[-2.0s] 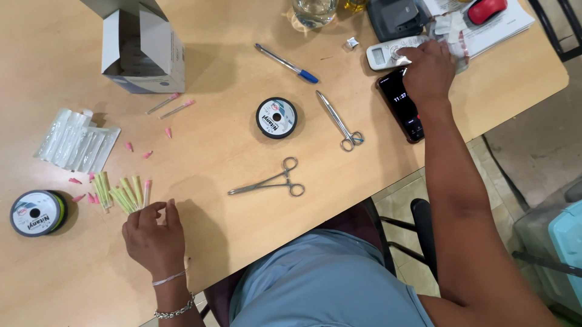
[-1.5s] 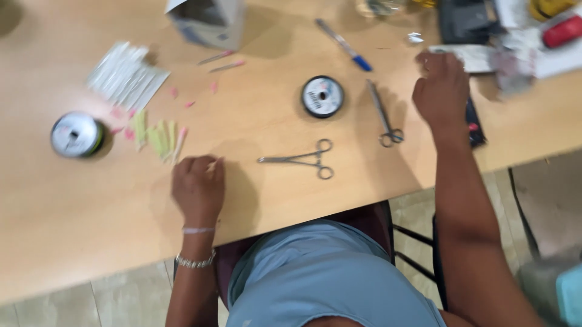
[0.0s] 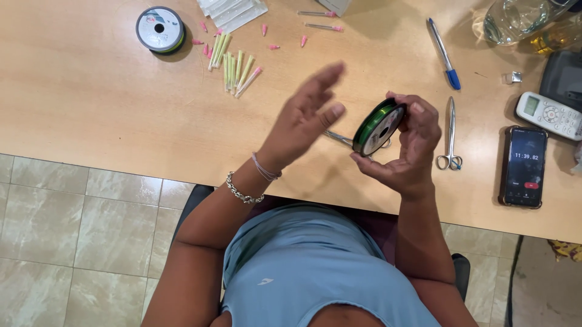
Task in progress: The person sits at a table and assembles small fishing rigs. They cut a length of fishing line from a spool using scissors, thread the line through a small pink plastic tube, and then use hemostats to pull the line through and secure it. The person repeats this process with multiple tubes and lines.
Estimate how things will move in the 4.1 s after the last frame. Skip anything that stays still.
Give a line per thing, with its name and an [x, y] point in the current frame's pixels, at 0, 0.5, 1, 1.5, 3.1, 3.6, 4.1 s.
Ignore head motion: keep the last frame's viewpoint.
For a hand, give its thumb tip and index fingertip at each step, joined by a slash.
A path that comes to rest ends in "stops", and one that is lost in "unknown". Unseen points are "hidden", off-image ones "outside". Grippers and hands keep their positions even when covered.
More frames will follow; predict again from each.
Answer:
black spool of green fishing line with white label: [379, 128] [407, 117] [421, 115] [352, 188] [389, 144] [383, 151] [381, 130]
left hand: [344, 109]/[340, 65] [340, 145]/[349, 141] [199, 67]/[198, 69] [53, 51]/[44, 63] unknown
right hand: [352, 154]/[416, 108] [367, 132]/[437, 94] [375, 134]/[438, 92] [346, 166]/[329, 162] [385, 113]/[378, 116] [368, 132]/[365, 131] [369, 109]/[367, 105]

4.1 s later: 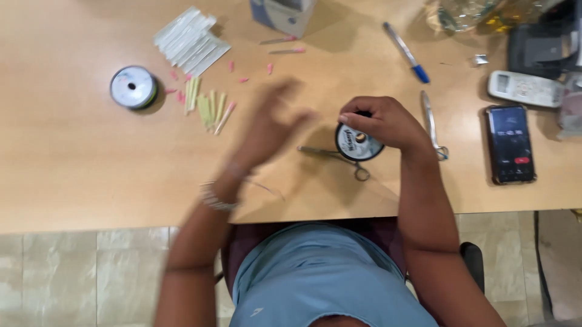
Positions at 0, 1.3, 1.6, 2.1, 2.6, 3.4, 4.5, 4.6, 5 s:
black spool of green fishing line with white label: [359, 138] [368, 105] stops
steel scissors: [431, 127] [432, 120] [427, 129] [434, 120] [371, 142] [344, 120] [417, 121] stops
length of thin fishing line: hidden hidden hidden hidden hidden [334, 97] [321, 85] [327, 88] [316, 102]
left hand: [303, 108]/[289, 86] [324, 99]/[326, 98] [324, 99]/[326, 99] [324, 100]/[326, 100] [324, 99]/[326, 100] [329, 101]/[331, 101] [318, 90]/[323, 86] [324, 94]/[328, 90] [310, 105]/[311, 95]
right hand: [342, 122]/[340, 118] [425, 148]/[432, 132] [423, 157]/[431, 144] [417, 144]/[428, 138] [352, 157]/[355, 158] [342, 129]/[339, 147] [413, 136]/[434, 128] [390, 120]/[404, 108] [307, 105]/[309, 97]

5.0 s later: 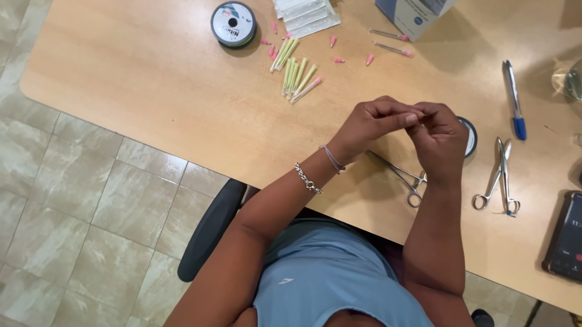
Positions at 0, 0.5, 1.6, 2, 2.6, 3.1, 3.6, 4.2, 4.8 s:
needle with pink hub: [310, 86] [319, 87] [414, 113] [411, 113] [407, 113] [391, 86] [389, 84] [389, 85] [391, 88]
clear plastic needle cap: [304, 92] hidden [409, 111] [392, 102] [364, 88] stops
length of thin fishing line: [420, 114] [418, 121] hidden hidden hidden [423, 111] [412, 115] [410, 114] [407, 110]
yellow-green plastic tube: [305, 79] [313, 72] [351, 86] stops
left hand: [416, 116]/[420, 107] [317, 86]/[311, 91] [410, 112]/[409, 114] [357, 80]/[365, 74] [406, 114]/[411, 104] [392, 85]/[394, 79] [392, 79]/[388, 81] [394, 80]/[387, 83] [395, 82]/[389, 85]
right hand: [406, 114]/[413, 107] [449, 103]/[451, 103] [429, 104]/[426, 107] [483, 108]/[489, 107] [418, 113]/[415, 111] [428, 112]/[428, 113] [415, 115]/[422, 114] [416, 118]/[419, 120] [405, 113]/[414, 111]

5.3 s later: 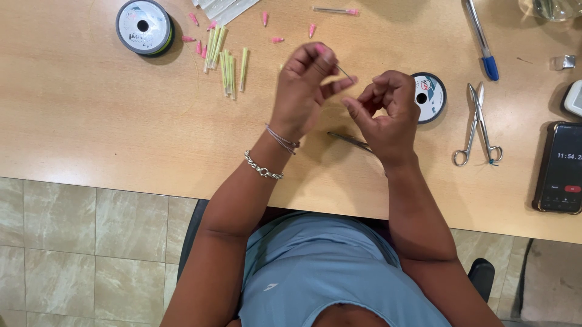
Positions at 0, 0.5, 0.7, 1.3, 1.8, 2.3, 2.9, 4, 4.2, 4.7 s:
needle with pink hub: [332, 60] [325, 55] [337, 64] [354, 88] [360, 102] [359, 98] [367, 111] stops
length of thin fishing line: [348, 100] [346, 114] [352, 111] [354, 126] [355, 138] [355, 141] [355, 145] [383, 95] [388, 99] [391, 91]
left hand: [332, 57]/[329, 59] [326, 52]/[321, 53] [338, 59]/[333, 61] [357, 86]/[354, 81] [365, 102]/[361, 98] [365, 97]/[362, 95] [371, 111]/[375, 105] [371, 112]/[375, 105] [371, 113]/[379, 101] [372, 113]/[380, 100]
right hand: [345, 101]/[379, 83] [353, 92]/[362, 94] [352, 95]/[374, 86] [372, 89]/[373, 75] [465, 56]/[457, 67] [427, 60]/[427, 50] [430, 59]/[431, 66] [392, 76]/[395, 74] [414, 65]/[415, 67] [435, 58]/[433, 63]

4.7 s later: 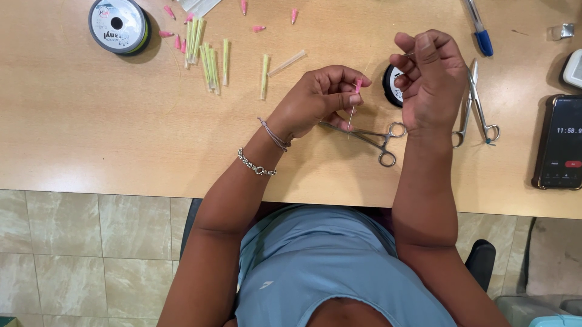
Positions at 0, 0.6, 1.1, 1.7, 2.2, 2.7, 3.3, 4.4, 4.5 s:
needle with pink hub: [356, 96] [356, 96] [356, 96] [340, 75] [348, 90] [353, 100] stops
length of thin fishing line: [378, 74] [379, 73] [380, 74] hidden hidden [354, 67] [351, 64] stops
left hand: [360, 99]/[368, 85] [360, 99]/[368, 85] [361, 100]/[369, 86] [344, 79]/[349, 63] [353, 92]/[358, 79] [359, 105]/[358, 96] [357, 104]/[360, 95] [358, 102]/[362, 94] [357, 101]/[363, 92]
right hand: [422, 35]/[420, 41] [435, 31]/[433, 37] [436, 31]/[436, 35] [389, 79]/[402, 31] [377, 58]/[371, 59] [353, 73]/[357, 78] [357, 76]/[362, 77] [365, 70]/[358, 78] [365, 69]/[356, 75]

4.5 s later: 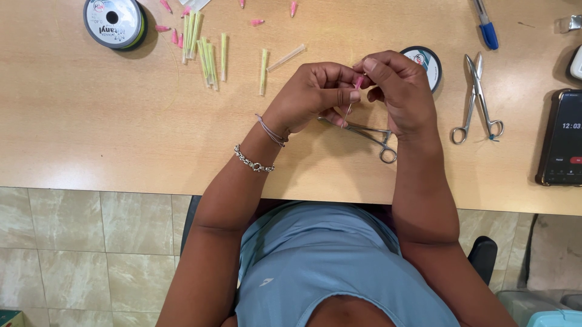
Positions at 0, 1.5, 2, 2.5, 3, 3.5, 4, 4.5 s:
steel hemostat clamp: [365, 133] [365, 133] [365, 133] [364, 131] [364, 131] [368, 123] [337, 71] [349, 69]
needle with pink hub: [356, 91] [332, 55] [338, 53] [334, 48] [329, 38] [328, 29] [331, 28] [339, 28]
length of thin fishing line: [355, 55] [346, 49] [349, 48] [347, 43] [342, 55] hidden hidden hidden
left hand: [359, 95]/[366, 86] [334, 58]/[325, 51] [336, 56]/[328, 54] [326, 49]/[322, 49] [319, 40]/[312, 40] [316, 35]/[312, 31] [318, 37]/[315, 35] [324, 37]/[326, 30]
right hand: [368, 63]/[359, 69] [354, 74]/[354, 65] [362, 67]/[370, 60] [390, 152]/[388, 130] [396, 150]/[393, 132] [340, 174]/[351, 137] [318, 121]/[331, 118] [321, 118]/[347, 117]

